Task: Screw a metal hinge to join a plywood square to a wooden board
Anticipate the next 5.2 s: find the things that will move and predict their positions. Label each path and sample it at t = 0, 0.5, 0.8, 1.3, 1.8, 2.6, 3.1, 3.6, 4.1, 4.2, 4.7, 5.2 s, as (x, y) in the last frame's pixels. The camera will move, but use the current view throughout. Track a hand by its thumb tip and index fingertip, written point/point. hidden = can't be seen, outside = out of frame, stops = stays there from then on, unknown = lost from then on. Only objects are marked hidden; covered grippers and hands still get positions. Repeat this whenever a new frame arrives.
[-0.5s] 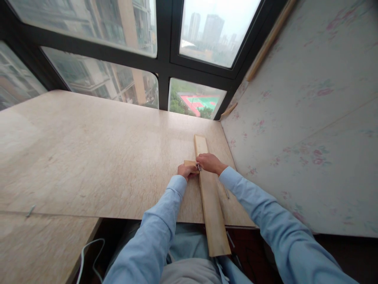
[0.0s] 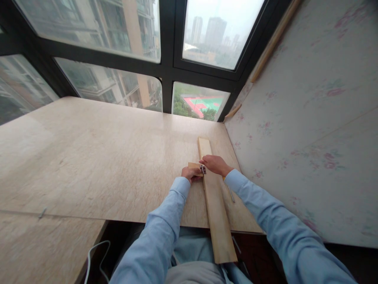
right hand: (200, 161)/(204, 163) (202, 166)/(202, 167) (201, 167)/(202, 166) (198, 166)/(203, 166) (202, 167)/(203, 168) (200, 166)/(201, 165) (201, 166)/(202, 166) (201, 167)/(202, 167) (201, 165)/(202, 166) (204, 162)/(205, 164) (219, 171)/(225, 165) (203, 164)/(207, 165)

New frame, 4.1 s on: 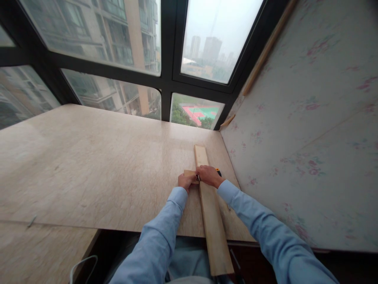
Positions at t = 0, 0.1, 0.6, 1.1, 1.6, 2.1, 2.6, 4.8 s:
right hand: (197, 172)/(199, 173) (200, 169)/(202, 171) (216, 179)/(221, 172) (199, 171)/(203, 172) (197, 174)/(197, 174) stops

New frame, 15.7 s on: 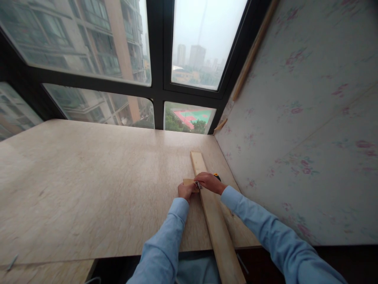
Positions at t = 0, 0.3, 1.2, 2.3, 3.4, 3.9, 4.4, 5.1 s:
yellow and black screwdriver: (217, 177) (217, 177) (217, 177) (217, 177) (223, 189) (221, 175) (214, 164) (211, 164)
right hand: (198, 182)/(193, 182) (197, 182)/(193, 182) (198, 180)/(194, 180) (197, 180)/(193, 179) (219, 190)/(222, 181) (221, 175)/(219, 172) (213, 167)/(213, 162) (209, 166)/(210, 162)

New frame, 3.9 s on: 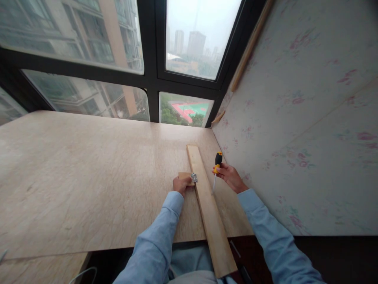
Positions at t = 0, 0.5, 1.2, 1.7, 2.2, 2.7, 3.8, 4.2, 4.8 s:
yellow and black screwdriver: (217, 169) (208, 158) (205, 158) (204, 159) (204, 159) (201, 160) stops
right hand: (216, 168)/(215, 166) (209, 160)/(208, 155) (205, 160)/(205, 156) (201, 163)/(206, 156) (199, 161)/(200, 156) (194, 161)/(198, 159) (199, 161)/(200, 152) (192, 164)/(199, 159) (198, 165)/(197, 160)

